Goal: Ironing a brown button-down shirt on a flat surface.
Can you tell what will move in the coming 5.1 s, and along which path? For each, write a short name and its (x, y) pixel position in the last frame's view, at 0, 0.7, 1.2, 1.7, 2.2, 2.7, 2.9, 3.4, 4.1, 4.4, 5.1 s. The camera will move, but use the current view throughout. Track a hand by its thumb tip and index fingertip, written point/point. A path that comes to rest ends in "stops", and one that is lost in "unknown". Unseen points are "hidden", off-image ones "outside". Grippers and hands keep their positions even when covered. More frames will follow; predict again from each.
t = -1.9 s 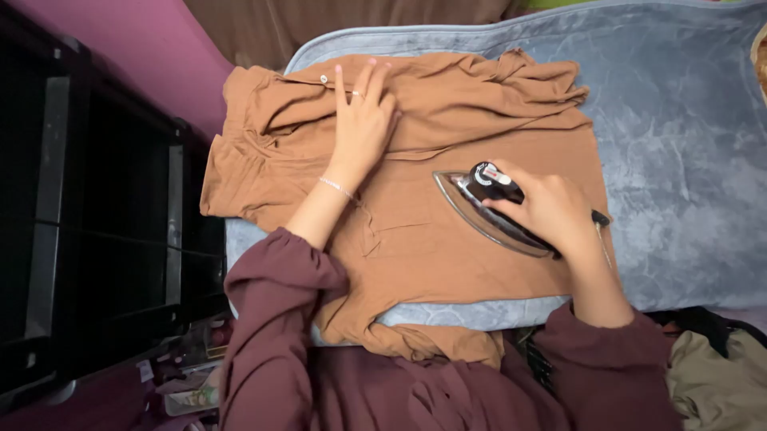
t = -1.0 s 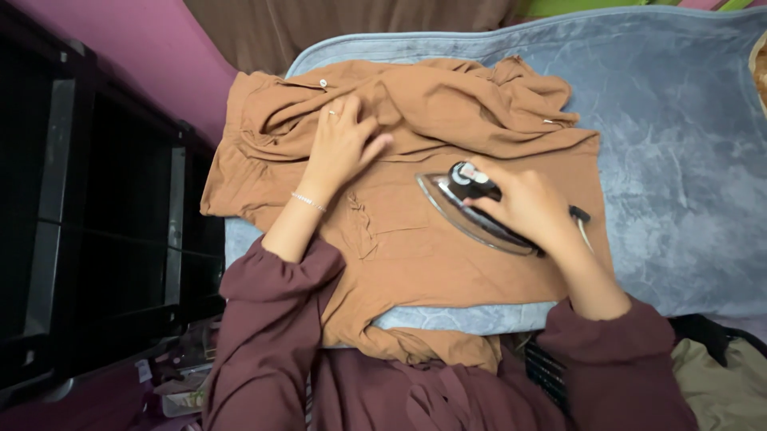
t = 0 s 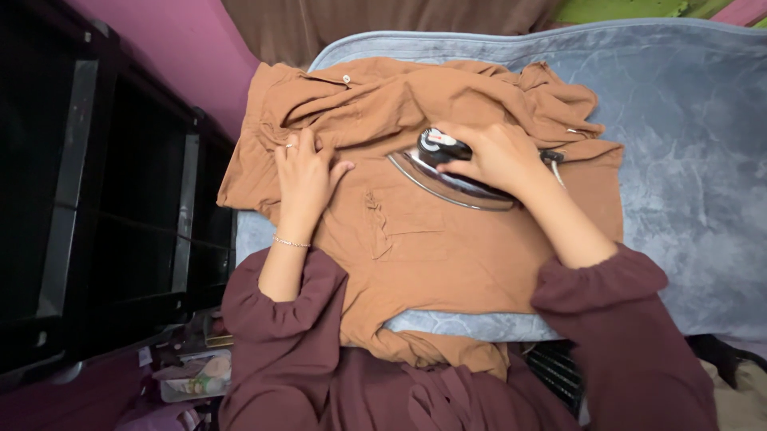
black and chrome clothes iron: (455, 171) (466, 175) (428, 165) (485, 169) (437, 169) (479, 183) (466, 189) (438, 172) (450, 192) (406, 181) (462, 247)
left hand: (354, 165)/(331, 158) (329, 161)/(306, 118) (323, 156)/(295, 120) (323, 156)/(295, 120) (321, 157)/(290, 120) (362, 163)/(356, 155) (362, 160)/(350, 155) (359, 158)/(346, 153) (272, 164)/(229, 155) (237, 164)/(218, 172) (365, 199)/(361, 199)
right hand: (442, 171)/(439, 127) (462, 176)/(452, 136) (420, 168)/(405, 123) (476, 169)/(477, 128) (430, 170)/(416, 125) (465, 176)/(471, 134) (462, 193)/(452, 148) (425, 170)/(422, 125) (441, 193)/(437, 151) (397, 182)/(386, 139) (464, 247)/(461, 203)

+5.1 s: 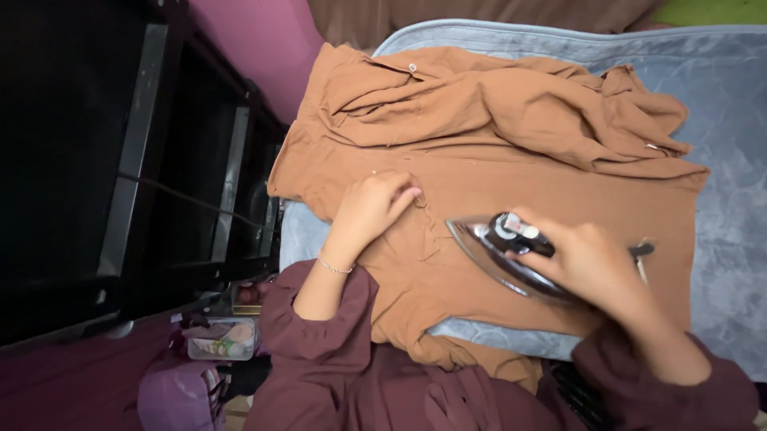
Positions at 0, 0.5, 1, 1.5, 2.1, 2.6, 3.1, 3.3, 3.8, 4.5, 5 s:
black and chrome clothes iron: (513, 256) (499, 250) (471, 234) (458, 224) (509, 236) (531, 236) (440, 241) (441, 225) (456, 228) (482, 242) (530, 248)
left hand: (419, 193)/(414, 192) (395, 200)/(386, 198) (359, 235)/(342, 232) (369, 241)/(359, 235) (413, 238)/(399, 235) (394, 229)/(387, 215) (343, 227)/(328, 210) (346, 230)/(338, 216) (372, 196)/(370, 177) (402, 186)/(400, 175) (436, 237)/(438, 200)
right hand: (515, 257)/(518, 211) (502, 259)/(488, 217) (470, 233)/(464, 192) (447, 220)/(442, 178) (502, 230)/(510, 186) (524, 221)/(539, 180) (439, 227)/(450, 191) (441, 209)/(456, 184) (456, 208)/(471, 186) (485, 231)/(492, 195) (532, 234)/(541, 194)

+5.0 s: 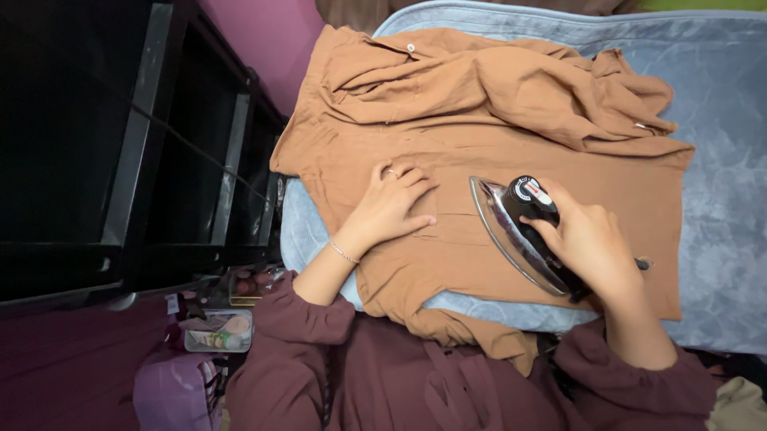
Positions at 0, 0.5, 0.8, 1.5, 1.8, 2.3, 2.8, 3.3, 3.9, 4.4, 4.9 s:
black and chrome clothes iron: (527, 235) (503, 222) (442, 223) (443, 212) (446, 213) (447, 207) (449, 227) (468, 267) (436, 233) (405, 233) (394, 211)
left hand: (432, 224)/(434, 187) (392, 162)/(388, 137) (379, 160)/(375, 145) (383, 168)/(378, 143) (382, 169)/(378, 141) (380, 166)/(374, 138) (374, 163)/(363, 129) (374, 164)/(361, 131) (353, 261)/(332, 270) (346, 289)/(330, 297) (348, 250)/(328, 247)
right hand: (529, 220)/(538, 180) (503, 203)/(523, 150) (443, 201)/(427, 153) (449, 192)/(446, 139) (442, 186)/(458, 143) (444, 177)/(463, 140) (447, 206)/(463, 157) (466, 262)/(464, 213) (436, 239)/(438, 181) (422, 233)/(391, 202) (403, 206)/(383, 168)

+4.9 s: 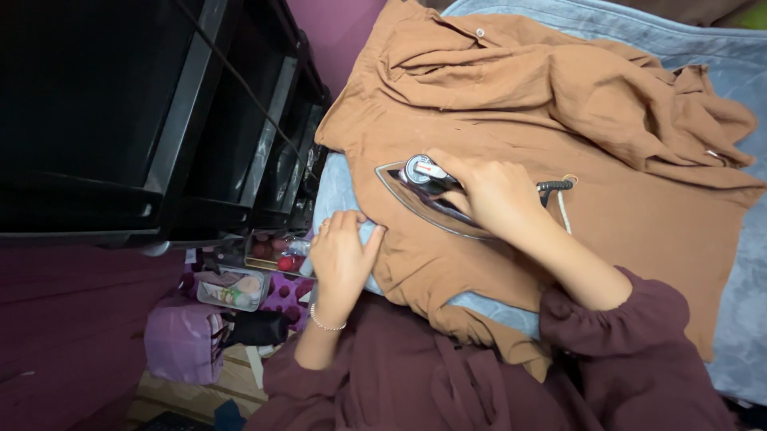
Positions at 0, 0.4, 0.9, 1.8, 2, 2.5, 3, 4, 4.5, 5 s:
black and chrome clothes iron: (436, 198) (438, 196) (425, 187) (412, 196) (416, 208) (537, 231) (582, 232) (490, 210) (482, 192) (484, 237)
left hand: (380, 229)/(361, 224) (388, 240)/(371, 237) (343, 219)/(336, 221) (339, 126)/(330, 128) (338, 124)/(330, 126) (392, 152)/(389, 142) (480, 224)/(477, 169) (409, 163)/(399, 147) (384, 152)/(382, 120) (384, 153)/(382, 120)
right hand: (446, 195)/(433, 152) (448, 195)/(436, 149) (431, 178)/(419, 137) (416, 197)/(398, 160) (416, 211)/(400, 174) (543, 225)/(555, 180) (580, 213)/(607, 177) (498, 206)/(495, 158) (484, 176)/(495, 140) (494, 235)/(497, 190)

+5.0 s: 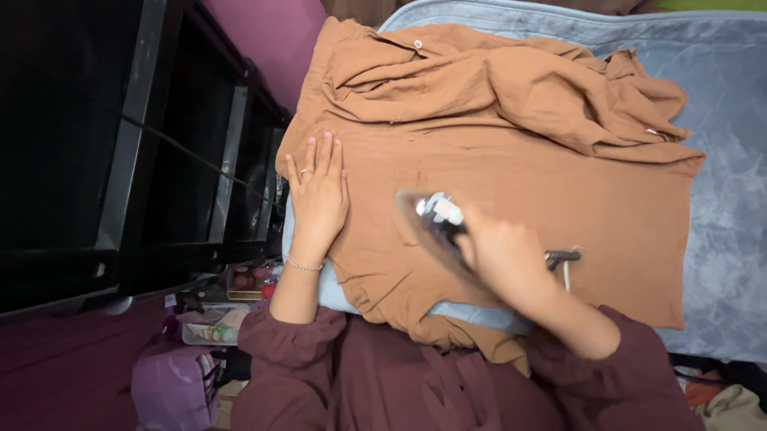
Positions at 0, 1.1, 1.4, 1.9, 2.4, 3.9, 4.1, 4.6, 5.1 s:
black and chrome clothes iron: (451, 242) (559, 194) (526, 182) (511, 162) (601, 195) (550, 163) (557, 167) (573, 175) (499, 154)
left hand: (342, 173)/(335, 141) (410, 137)/(402, 128) (407, 134)/(397, 124) (403, 137)/(395, 125) (438, 193)/(436, 184) (450, 224)/(444, 175) (451, 224)/(445, 175) (451, 226)/(445, 175) (452, 228)/(420, 165)
right hand: (460, 239)/(455, 194) (549, 178)/(567, 134) (523, 178)/(518, 135) (500, 150)/(502, 105) (595, 175)/(618, 135) (536, 164)/(543, 121) (546, 167)/(558, 133) (560, 173)/(571, 128) (486, 156)/(483, 110)

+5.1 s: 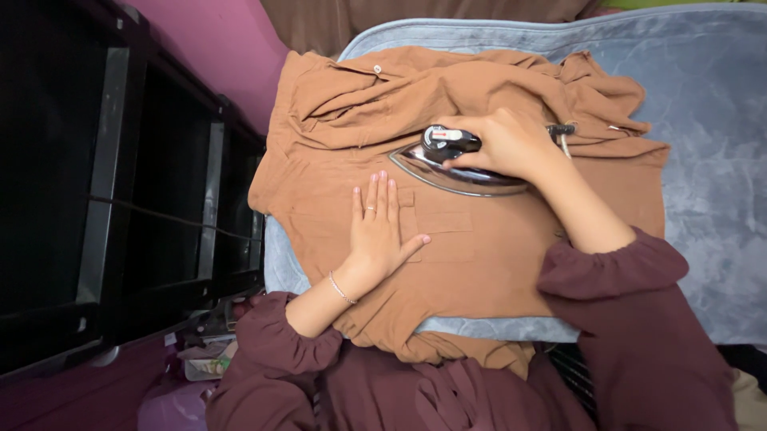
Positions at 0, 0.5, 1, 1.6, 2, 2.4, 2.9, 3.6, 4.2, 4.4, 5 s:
black and chrome clothes iron: (460, 164) (476, 168) (563, 193) (569, 279) (644, 260) (539, 270) (468, 233) (474, 235) (435, 249) (428, 249) (431, 254)
left hand: (428, 239)/(389, 181) (429, 239)/(391, 181) (429, 241)/(392, 182) (439, 241)/(423, 186) (440, 241)/(424, 185) (400, 194)/(393, 152) (401, 203)/(398, 188) (409, 247)/(404, 196) (365, 193)/(363, 177) (364, 197)/(363, 180) (359, 199)/(362, 177)
right hand: (447, 167)/(439, 125) (465, 170)/(457, 127) (550, 187)/(557, 138) (560, 276)/(577, 235) (633, 232)/(676, 204) (535, 261)/(557, 217) (461, 225)/(476, 186) (464, 219)/(479, 180) (437, 235)/(438, 184) (422, 228)/(422, 181) (427, 236)/(429, 190)

